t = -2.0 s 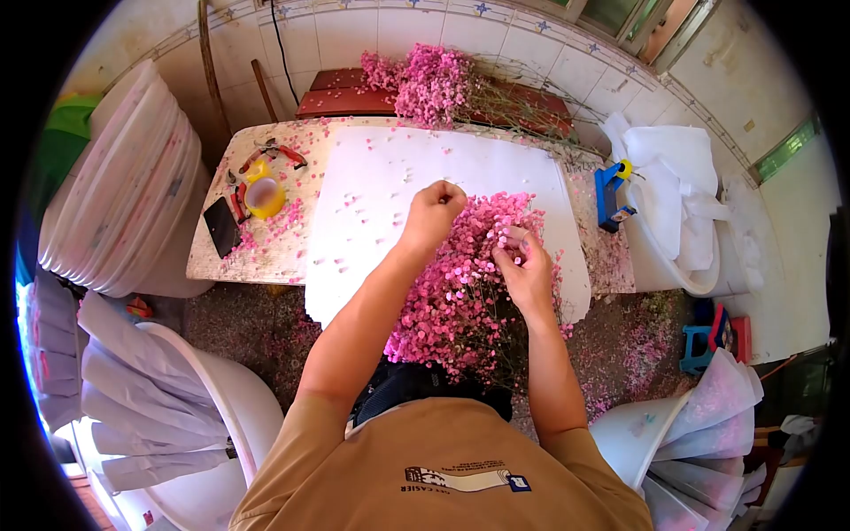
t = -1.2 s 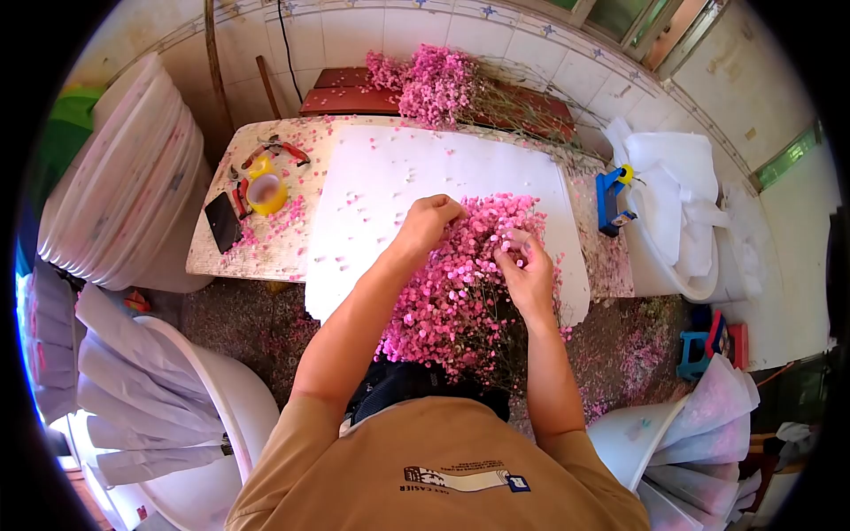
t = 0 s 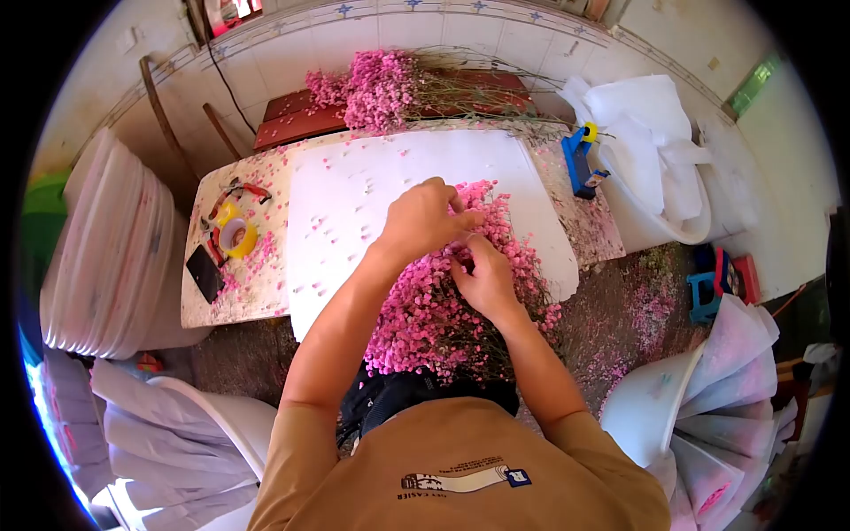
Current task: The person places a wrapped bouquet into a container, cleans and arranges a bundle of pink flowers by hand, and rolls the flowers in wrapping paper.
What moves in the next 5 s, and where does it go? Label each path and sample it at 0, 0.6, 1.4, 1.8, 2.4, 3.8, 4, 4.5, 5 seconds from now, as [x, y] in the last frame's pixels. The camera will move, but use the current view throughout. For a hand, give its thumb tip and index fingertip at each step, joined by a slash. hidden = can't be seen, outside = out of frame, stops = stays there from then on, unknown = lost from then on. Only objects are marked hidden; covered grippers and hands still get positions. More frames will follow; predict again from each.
large bunch of pink baby's breath flowers: [458, 285] [472, 288] [476, 288] [476, 289] [483, 293] stops
left hand: [464, 211]/[452, 211] [468, 219]/[467, 214] [481, 205]/[476, 200] [463, 208]/[459, 202] [492, 220]/[486, 214] [478, 212]/[482, 208] [503, 244]/[502, 241] [504, 249]/[495, 246] [501, 230]/[493, 227]
right hand: [455, 259]/[457, 236] [452, 265]/[458, 244] [450, 269]/[452, 246] [449, 274]/[448, 251] [445, 281]/[447, 261] [444, 288]/[443, 268] [436, 289]/[436, 272] [437, 288]/[436, 275] [436, 292]/[434, 280]

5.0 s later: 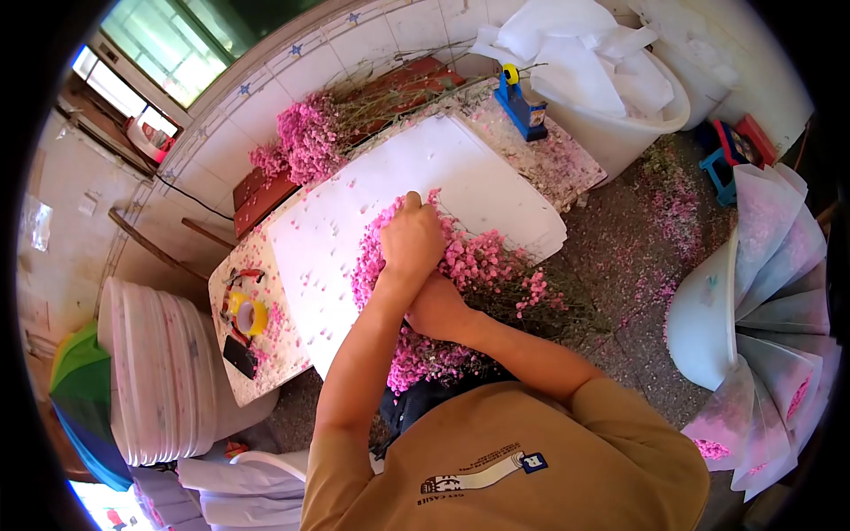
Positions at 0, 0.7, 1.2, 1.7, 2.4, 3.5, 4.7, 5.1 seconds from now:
large bunch of pink baby's breath flowers: [452, 288] [449, 290] [419, 291] [410, 298] [379, 293] [400, 273] [391, 286] [401, 279]
left hand: [438, 222]/[428, 223] [397, 209]/[391, 209] [294, 326]/[294, 317] [416, 383]/[398, 343] [399, 344]/[393, 322] [376, 324]/[381, 324] [402, 344]/[398, 333] [403, 343]/[397, 333]
right hand: [406, 303]/[401, 292] [408, 308]/[393, 285] [463, 244]/[459, 213] [483, 296]/[459, 232] [429, 301]/[425, 248] [452, 272]/[450, 248] [430, 314]/[433, 303] [429, 315]/[431, 307]

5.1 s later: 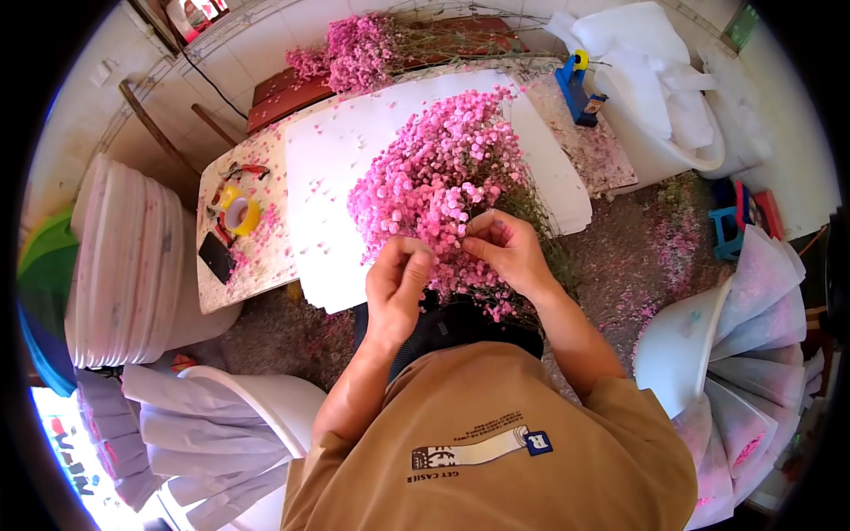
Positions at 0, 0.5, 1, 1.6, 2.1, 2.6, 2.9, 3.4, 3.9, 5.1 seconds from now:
large bunch of pink baby's breath flowers: [454, 195] [449, 196] [444, 200] [444, 200] [440, 202] [439, 204] [427, 211] stops
left hand: [439, 264]/[434, 251] [443, 285]/[442, 278] [439, 263]/[436, 251] [393, 266]/[396, 268] [423, 277]/[420, 271] [372, 278]/[376, 285] [379, 270]/[385, 268] [385, 242]/[383, 234] [364, 255]/[360, 247] [343, 242]/[339, 237]
right hand: [465, 245]/[470, 237] [464, 244]/[466, 233] [463, 243]/[460, 227] [460, 246]/[456, 232] [459, 248]/[456, 231] [458, 255]/[463, 223] [440, 265]/[437, 229] [404, 235]/[411, 215] [400, 229]/[404, 220] [415, 226]/[419, 220]

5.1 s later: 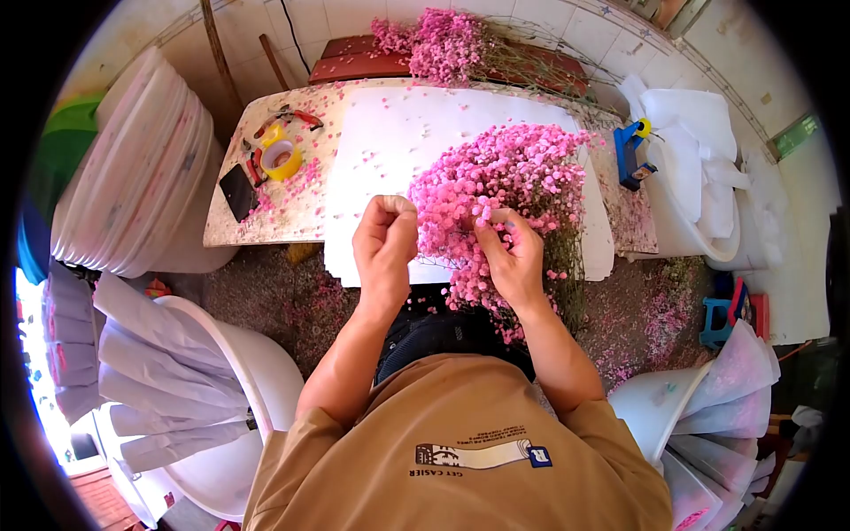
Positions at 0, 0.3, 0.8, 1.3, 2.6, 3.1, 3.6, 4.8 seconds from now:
left hand: [417, 219]/[416, 213] [459, 241]/[460, 234] [457, 230]/[458, 215] [437, 227]/[447, 221] [412, 207]/[411, 204] [434, 221]/[438, 213] [410, 236]/[415, 232] [427, 246]/[425, 243]
right hand: [481, 228]/[485, 224] [477, 233]/[481, 229] [480, 228]/[481, 212] [469, 242]/[473, 230] [451, 256]/[457, 246] [446, 260]/[452, 249] [451, 251]/[466, 243] [496, 212]/[496, 205]

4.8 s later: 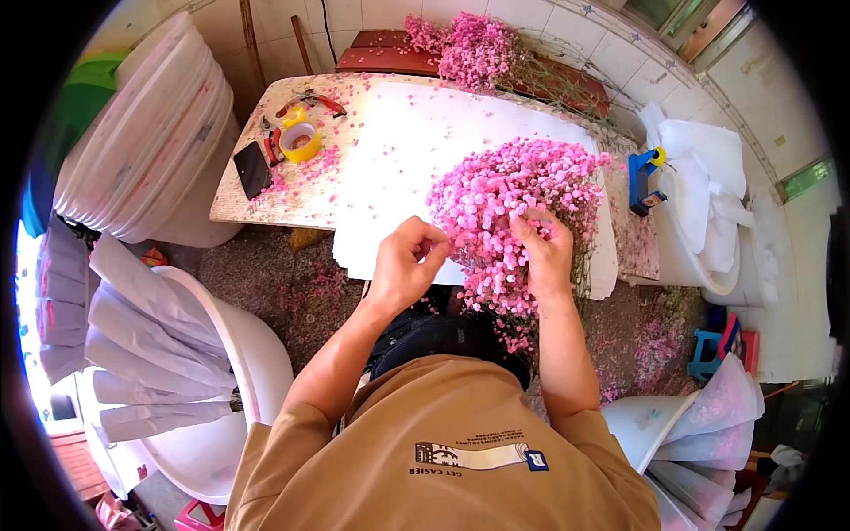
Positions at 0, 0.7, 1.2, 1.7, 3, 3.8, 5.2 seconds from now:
large bunch of pink baby's breath flowers: [515, 224] [514, 220] [529, 215] [507, 231] [501, 233] stops
left hand: [444, 246]/[443, 242] [424, 210]/[422, 211] [373, 230]/[373, 228] [401, 201]/[408, 200] [416, 236]/[408, 227] [380, 201]/[389, 215] [392, 218]/[387, 224]
right hand: [516, 221]/[517, 214] [485, 255]/[496, 250] [499, 287]/[543, 235] [457, 335]/[454, 293] [433, 243]/[434, 230] stops

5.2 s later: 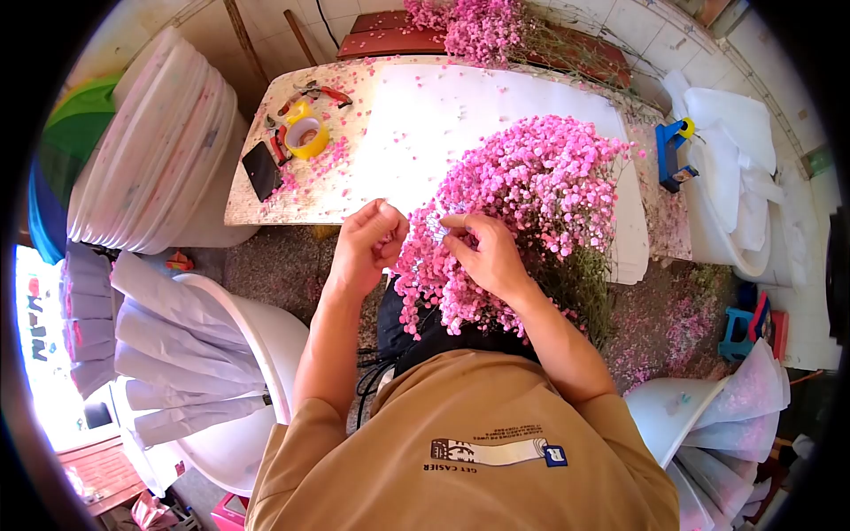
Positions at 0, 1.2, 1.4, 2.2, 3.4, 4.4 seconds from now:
large bunch of pink baby's breath flowers: [518, 223] [523, 227] [520, 226] [518, 229] [523, 229] [541, 229]
left hand: [400, 217]/[395, 223] [430, 281]/[438, 293] [455, 294]/[448, 295] [506, 164]/[498, 163] [474, 164]/[467, 160] [569, 263]/[562, 254]
right hand: [451, 239]/[449, 225] [465, 240]/[465, 215] [463, 245]/[463, 219] [555, 243]/[560, 213] [574, 239]/[608, 201] [614, 213]/[611, 204]

